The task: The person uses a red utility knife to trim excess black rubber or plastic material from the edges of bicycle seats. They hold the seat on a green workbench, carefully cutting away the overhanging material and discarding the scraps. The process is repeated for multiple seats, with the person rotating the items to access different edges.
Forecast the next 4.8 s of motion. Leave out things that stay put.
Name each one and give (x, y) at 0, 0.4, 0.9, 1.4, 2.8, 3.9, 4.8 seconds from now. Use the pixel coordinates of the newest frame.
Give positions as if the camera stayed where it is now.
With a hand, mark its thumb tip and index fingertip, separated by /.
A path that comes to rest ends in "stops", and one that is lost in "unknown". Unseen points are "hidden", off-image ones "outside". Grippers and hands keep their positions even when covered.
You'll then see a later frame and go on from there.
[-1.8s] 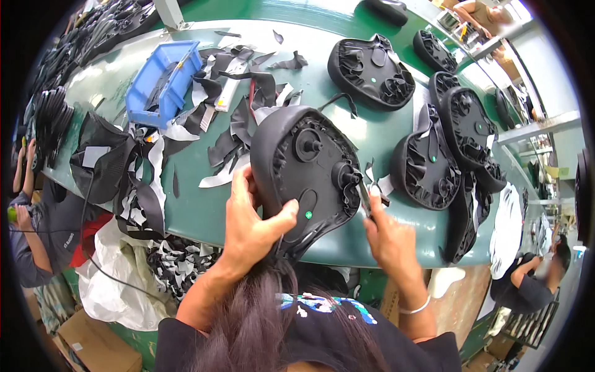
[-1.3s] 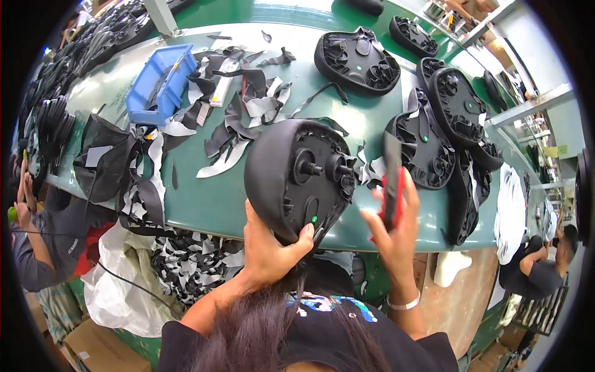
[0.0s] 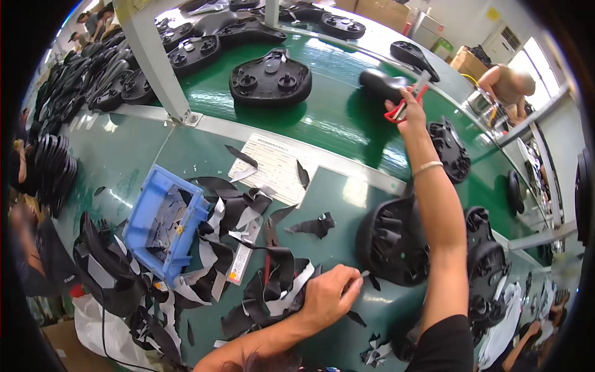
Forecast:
red utility knife: (409, 99) (456, 168) (461, 165) (375, 362) (367, 357) (349, 366) (366, 368)
black bicycle seat: (383, 86) (358, 169) stops
black bicycle seat: (450, 151) (450, 151) (438, 133) (319, 334) outside (293, 361) (294, 361)
black and grey trim strip: hidden hidden hidden hidden (341, 363) hidden (325, 353)
left hand: (359, 280)/(356, 277) (358, 275)/(354, 273) (361, 270)/(355, 266) (321, 320)/(319, 293) (310, 367)/(310, 352) (292, 337)/(274, 324) (332, 354)/(322, 352)
right hand: (402, 90)/(409, 89) (448, 165)/(443, 154) (456, 157)/(452, 158) (370, 371)/(372, 355) outside/(377, 344) outside/(355, 368) outside/(369, 359)

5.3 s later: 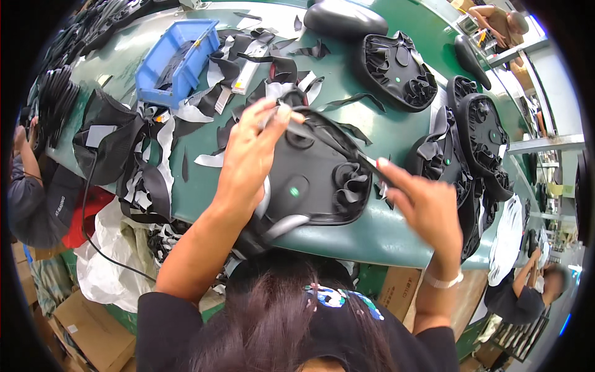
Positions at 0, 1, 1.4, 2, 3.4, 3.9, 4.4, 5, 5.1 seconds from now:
red utility knife: (377, 169) (373, 249) (435, 102) (361, 87) (369, 151) (392, 182) (357, 178) (356, 190) (362, 168)
black bicycle seat: (344, 19) (344, 19) (344, 19) (357, 28) (283, 197) (292, 194) (296, 193) (287, 154) (294, 161)
black bicycle seat: (307, 179) (309, 208) outside outside stops
black and grey trim strip: (311, 132) (276, 60) (239, 76) hidden hidden hidden hidden hidden hidden
black and grey trim strip: hidden hidden hidden hidden (334, 161) (339, 136) (314, 91) (289, 101) (286, 107)
left hand: (289, 113)/(291, 113) (310, 123)/(300, 126) (274, 101)/(284, 106) (254, 97)/(288, 107) (243, 164)/(221, 145) (338, 153)/(327, 154) (313, 103)/(316, 124) (276, 79)/(278, 93) (267, 85)/(284, 86)
right hand: (390, 197)/(381, 166) (370, 267)/(382, 238) (412, 94)/(424, 82) (348, 93)/(353, 69) (361, 172)/(380, 134) (384, 198)/(396, 163) (359, 209)/(367, 173) (370, 214)/(367, 182) (383, 192)/(373, 164)

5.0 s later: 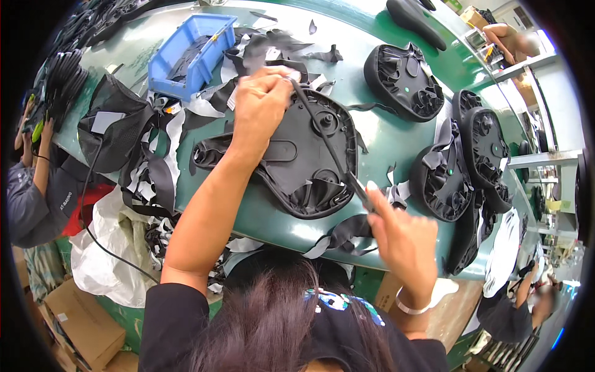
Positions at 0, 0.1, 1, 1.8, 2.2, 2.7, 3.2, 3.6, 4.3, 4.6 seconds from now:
red utility knife: (363, 193) (370, 173) (391, 211) (370, 251) (507, 169) (456, 34) (389, 2) (415, 31) (386, 183) (362, 198)
black bicycle seat: (297, 154) (305, 161) (331, 220) (342, 183) (303, 181) outside stops
black bicycle seat: (415, 22) (415, 22) (415, 22) (415, 22) (415, 22) (415, 22) outside outside (299, 162) (299, 164)
black and grey trim strip: (305, 102) (302, 108) (268, 153) (268, 153) hidden hidden hidden hidden hidden hidden
left hand: (293, 80)/(294, 93) (286, 85)/(300, 88) (268, 213)/(260, 211) (347, 240)/(314, 170) (280, 199)/(283, 154) (378, 111)/(371, 90) (378, 120)/(373, 115) (372, 84)/(341, 43) (304, 104)/(303, 109) (301, 112)/(295, 115)
right hand: (375, 218)/(374, 186) (388, 198)/(381, 169) (403, 233)/(402, 203) (363, 270)/(380, 240) (456, 162)/(478, 149) (444, 35)/(446, 31) outside (398, 27)/(391, 24) (385, 200)/(394, 170) (364, 228)/(374, 194)

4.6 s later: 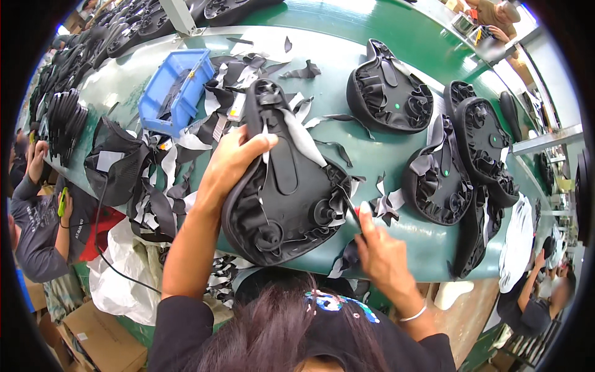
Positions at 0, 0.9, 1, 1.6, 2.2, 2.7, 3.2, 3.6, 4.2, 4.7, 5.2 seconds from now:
red utility knife: (352, 211) (356, 175) (383, 193) (359, 206) (365, 168) (369, 222) (369, 235) (385, 238) (385, 224) (357, 246) (421, 153)
black bicycle seat: (284, 186) (288, 224) (294, 221) (291, 212) (318, 199) (300, 224) (297, 228) (300, 229) (283, 192) (284, 196) (286, 164)
black and grey trim strip: hidden (333, 191) (330, 187) (324, 148) (273, 167) (217, 148) (274, 132) (224, 185) hidden hidden hidden
left hand: (273, 138)/(272, 140) (329, 200)/(323, 183) (329, 192)/(324, 183) (308, 161)/(317, 135) (251, 137)/(290, 141) (171, 107)/(180, 137) (247, 55)/(244, 83) (187, 115)/(185, 103) (315, 241)/(313, 233) (315, 225)/(314, 217) (246, 121)/(247, 135)
right hand: (359, 239)/(363, 206) (349, 205)/(362, 161) (369, 216)/(382, 173) (365, 229)/(368, 196) (386, 185)/(368, 161) (386, 245)/(378, 212) (375, 257)/(375, 224) (363, 263)/(388, 225) (375, 239)/(388, 206) (377, 261)/(354, 239) (399, 161)/(405, 140)

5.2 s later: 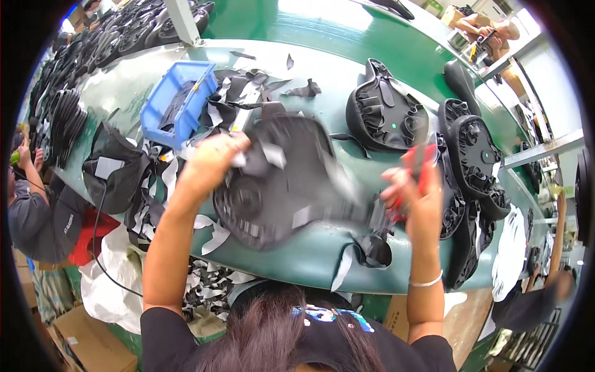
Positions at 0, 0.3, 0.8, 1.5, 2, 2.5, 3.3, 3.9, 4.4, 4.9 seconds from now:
red utility knife: (416, 172) (387, 156) (342, 257) (346, 269) (410, 178) (336, 205) (333, 200) (335, 200) (366, 234) (383, 281)
black bicycle seat: (284, 181) (284, 35) (284, 35) hidden hidden hidden hidden hidden hidden hidden
black bicycle seat: (385, 112) (385, 112) (300, 197) (282, 218) (276, 227) (276, 232) (278, 213) (303, 245) (305, 265) (251, 15)
black and grey trim strip: hidden hidden hidden (335, 207) (366, 186) (311, 195) (302, 151) (259, 176) (357, 215) (232, 144)
left hand: (247, 139)/(248, 152) (329, 221)/(330, 214) (289, 150)/(287, 149) (264, 175)/(260, 165) (235, 213)/(205, 187) (311, 176)/(300, 189) (284, 170)/(271, 174) (210, 156)/(238, 189) (327, 227)/(323, 226) (220, 167)/(223, 165)
right hand: (394, 180)/(400, 160) (379, 149)/(384, 138) (341, 269)/(344, 236) (343, 280)/(359, 248) (385, 194)/(394, 162) (350, 231)/(344, 200) (350, 223)/(344, 195) (368, 215)/(345, 197) (380, 261)/(372, 233) (362, 293)/(375, 267)

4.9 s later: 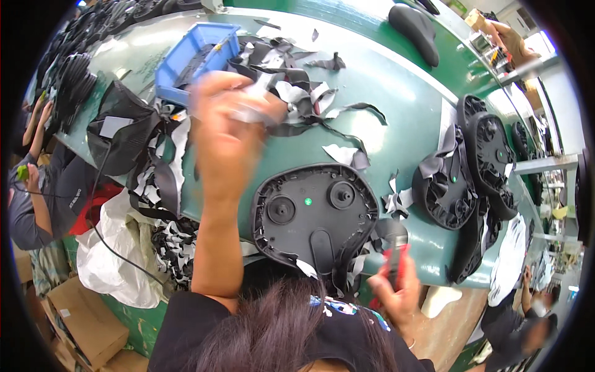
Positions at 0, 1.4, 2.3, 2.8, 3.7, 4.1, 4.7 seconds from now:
red utility knife: (393, 265) (415, 44) (398, 199) (367, 220) (387, 171) (369, 206) (365, 198)
black bicycle seat: (414, 32) (387, 3) (310, 178) (315, 186) (305, 198) (316, 190) (303, 177)
black and grey trim strip: hidden hidden hidden hidden (345, 170) (309, 127) (318, 107)
left hand: (242, 121)/(244, 121) (376, 149)/(365, 150) (304, 125)/(303, 127) (306, 136)/(299, 136) (349, 176)/(339, 165) (310, 108)/(309, 125) (333, 99)/(325, 97)
right hand: (371, 275)/(385, 250) (411, 30)/(413, 31) (396, 213)/(407, 183) (365, 246)/(377, 215) (373, 198)/(394, 155) (377, 234)/(380, 199) (367, 223)/(375, 189)

